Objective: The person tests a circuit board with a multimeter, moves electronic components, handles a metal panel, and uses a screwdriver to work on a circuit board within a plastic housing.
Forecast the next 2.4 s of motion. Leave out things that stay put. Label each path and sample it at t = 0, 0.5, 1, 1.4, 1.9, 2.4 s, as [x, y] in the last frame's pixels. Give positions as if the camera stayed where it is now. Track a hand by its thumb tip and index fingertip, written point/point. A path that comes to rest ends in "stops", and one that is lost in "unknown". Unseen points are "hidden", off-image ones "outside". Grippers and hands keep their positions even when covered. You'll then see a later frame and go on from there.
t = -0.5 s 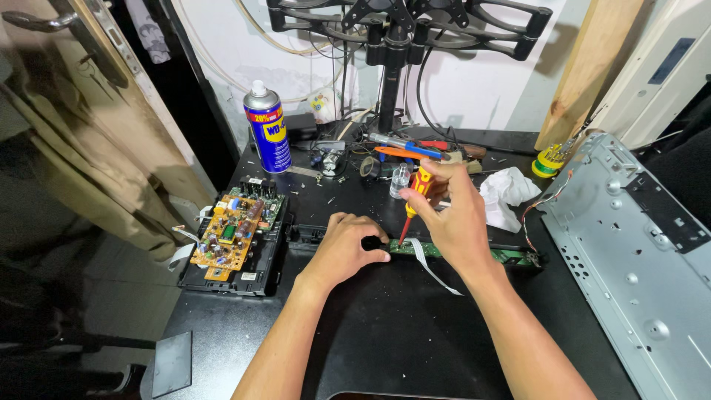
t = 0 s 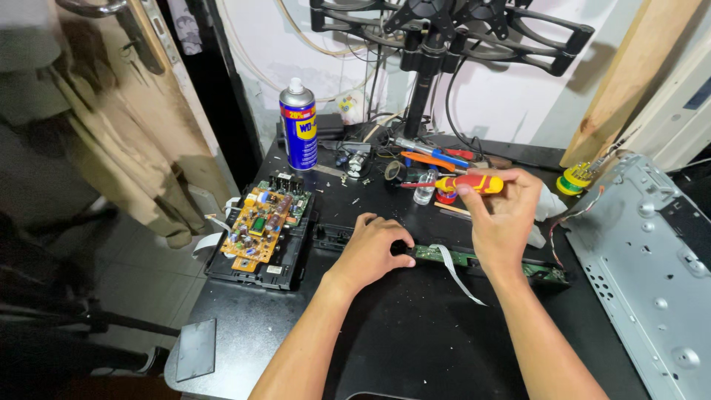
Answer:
red and yellow screwdriver: [458, 183] [405, 199] [409, 198] [450, 188] [452, 192] [462, 193]
left hand: [412, 266]/[409, 248] [411, 250]/[405, 245] [379, 217]/[380, 214] [371, 197]/[358, 182] [378, 199]/[377, 190] [383, 203]/[385, 192]
right hand: [463, 185]/[498, 171] [410, 211]/[413, 191] [414, 211]/[418, 190] [465, 191]/[472, 180] [475, 192]/[483, 182] [484, 191]/[496, 178]

